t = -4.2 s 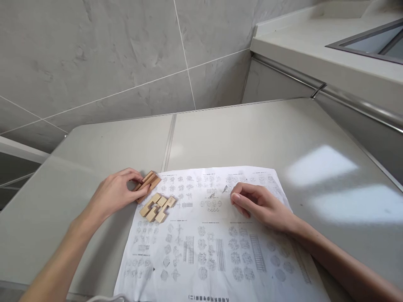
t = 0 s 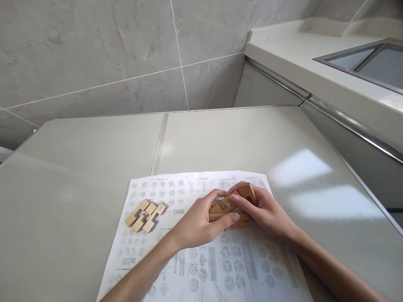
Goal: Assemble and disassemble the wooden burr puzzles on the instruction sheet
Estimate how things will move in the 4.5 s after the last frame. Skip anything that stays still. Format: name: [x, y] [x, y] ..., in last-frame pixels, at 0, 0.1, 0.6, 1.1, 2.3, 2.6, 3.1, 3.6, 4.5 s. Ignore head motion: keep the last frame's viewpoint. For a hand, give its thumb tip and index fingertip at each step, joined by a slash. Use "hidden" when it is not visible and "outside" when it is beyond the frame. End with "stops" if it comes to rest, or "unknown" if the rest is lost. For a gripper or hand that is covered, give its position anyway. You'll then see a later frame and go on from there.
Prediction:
flat brown slotted wooden piece marked 2: [246, 194] [251, 190] [259, 184] [255, 186] [247, 181] [238, 173] [235, 178] [237, 179] [238, 181]
flat brown notched wooden piece marked 3: [224, 206] [227, 203] [237, 189] [239, 195] [231, 188] [226, 182] [227, 187] stops
flat brown notched wooden piece marked 1: [230, 220] [229, 219] [226, 220] [226, 222] [225, 218] [222, 212] [225, 218] [225, 220] [226, 225]
left hand: [241, 215]/[236, 203] [240, 214]/[235, 207] [229, 195]/[230, 210] [230, 202]/[214, 220] [224, 195]/[221, 213] [219, 189]/[221, 203] [223, 194]/[228, 206] [223, 194]/[231, 202] [225, 196]/[230, 209]
right hand: [230, 194]/[231, 203] [235, 188]/[233, 197] [254, 173]/[241, 182] [263, 169]/[238, 175] [262, 180]/[241, 161] [247, 185]/[238, 162] [242, 193]/[234, 168] [242, 198]/[237, 168] [239, 200]/[235, 171]

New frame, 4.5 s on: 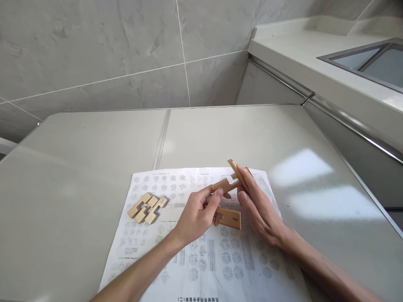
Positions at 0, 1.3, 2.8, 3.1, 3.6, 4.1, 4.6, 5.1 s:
flat brown slotted wooden piece marked 2: [239, 175] [226, 179] [225, 182] [225, 182] [225, 181] [221, 177] [218, 175] [206, 171]
flat brown notched wooden piece marked 3: [229, 183] [233, 180] [233, 181] [233, 181] [233, 180] [222, 172] [220, 170] [207, 167]
flat brown notched wooden piece marked 1: [226, 217] [228, 220] [230, 222] [231, 223] [232, 223] [225, 211] [224, 205] [231, 217]
left hand: [225, 189]/[230, 203] [227, 193]/[236, 203] [231, 198]/[233, 213] [231, 197]/[232, 214] [231, 197]/[237, 210] [222, 186]/[228, 200] [219, 184]/[224, 197] [202, 178]/[208, 196]
right hand: [239, 194]/[236, 165] [237, 198]/[233, 174] [238, 197]/[234, 181] [239, 198]/[235, 181] [240, 198]/[234, 180] [239, 194]/[236, 174] [233, 204]/[238, 216] [243, 196]/[247, 214]

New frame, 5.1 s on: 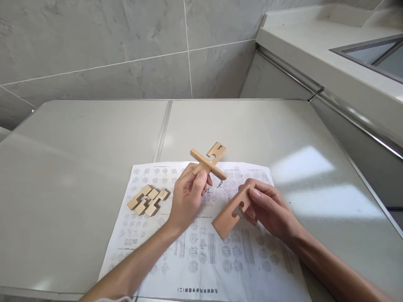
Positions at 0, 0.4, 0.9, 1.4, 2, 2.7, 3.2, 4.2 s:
flat brown slotted wooden piece marked 2: [208, 164] [213, 171] [211, 182] [220, 181] [228, 192] [236, 195] [233, 193] [231, 206]
flat brown notched wooden piece marked 3: [210, 159] [215, 167] [219, 179] [224, 197] [226, 208] [224, 213] [221, 209] [221, 218]
flat brown notched wooden piece marked 1: [234, 211] [262, 230] [270, 171] [258, 169] [248, 190] [239, 201] [231, 195] [219, 203]
left hand: [204, 171]/[209, 190] [207, 174]/[210, 195] [209, 177]/[214, 185] [216, 172]/[219, 185] [226, 181]/[226, 194] [229, 183]/[223, 198] [223, 179]/[219, 196] [223, 180]/[235, 188]
right hand: [247, 190]/[249, 209] [256, 190]/[259, 213] [270, 157]/[266, 172] [259, 162]/[250, 169] [250, 186]/[250, 204] [246, 191]/[231, 193] [239, 188]/[228, 184] [230, 202]/[233, 205]

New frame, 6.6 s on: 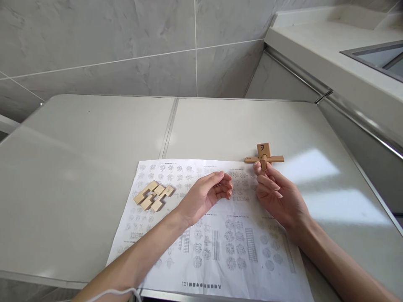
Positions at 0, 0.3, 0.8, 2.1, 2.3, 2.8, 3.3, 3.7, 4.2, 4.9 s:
pale notched wooden block marked 3: [163, 199] [163, 199] [163, 199] [189, 206] [197, 205] [233, 202] [242, 193] [239, 203] [253, 193] [236, 206]
pale notched wooden block marked 1: [153, 197] [153, 197] [153, 197] [180, 206] [187, 206] [222, 201] [219, 191] [223, 200] [238, 193] [236, 203]
pale notched wooden block marked 2: [146, 192] [146, 192] hidden [173, 209] [180, 207] [214, 203] [213, 192] [213, 200] [211, 179] [209, 199]
left hand: [225, 171]/[232, 183] [228, 174]/[236, 185] [160, 181]/[163, 184] [193, 227]/[188, 196] [201, 224]/[198, 194] [236, 224]/[233, 187] [232, 222]/[224, 176] [235, 230]/[233, 182] [220, 186]/[222, 179] [232, 213]/[229, 202]
right hand: [264, 164]/[267, 169] [260, 168]/[254, 174] [240, 186]/[243, 194] [237, 193]/[239, 198] [236, 192]/[239, 198] [231, 207]/[230, 208] [240, 193]/[232, 199] [240, 208]/[234, 219] [251, 187]/[244, 202] [230, 210]/[237, 219]

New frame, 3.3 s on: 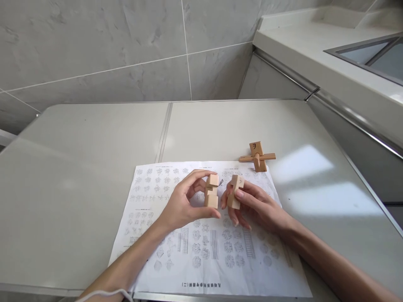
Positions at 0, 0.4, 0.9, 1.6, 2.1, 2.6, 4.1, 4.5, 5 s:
pale notched wooden block marked 3: [236, 192] [232, 201] [246, 191] [230, 205] [224, 196] [221, 194] [222, 195] [224, 200] [223, 201]
pale notched wooden block marked 1: [213, 191] [217, 199] [232, 192] [230, 201] [228, 209] [224, 201] [221, 199] [222, 208] [222, 208]
pale notched wooden block marked 2: [207, 193] [208, 200] [205, 179] [204, 199] [197, 190] [213, 184] [211, 201] [215, 206] [215, 207]
left hand: [227, 220]/[218, 177] [231, 228]/[227, 182] [215, 186]/[217, 179] [227, 212]/[224, 202] [216, 193]/[216, 187] [214, 198]/[221, 172] [227, 212]/[231, 189] [232, 240]/[231, 189] [233, 240]/[231, 192]
right hand: [233, 192]/[226, 198] [233, 207]/[228, 218] [243, 186]/[238, 200] [224, 209]/[232, 218] [229, 201]/[231, 216] [225, 200]/[223, 207] [226, 199]/[233, 216] [230, 201]/[236, 222] [229, 201]/[234, 222]

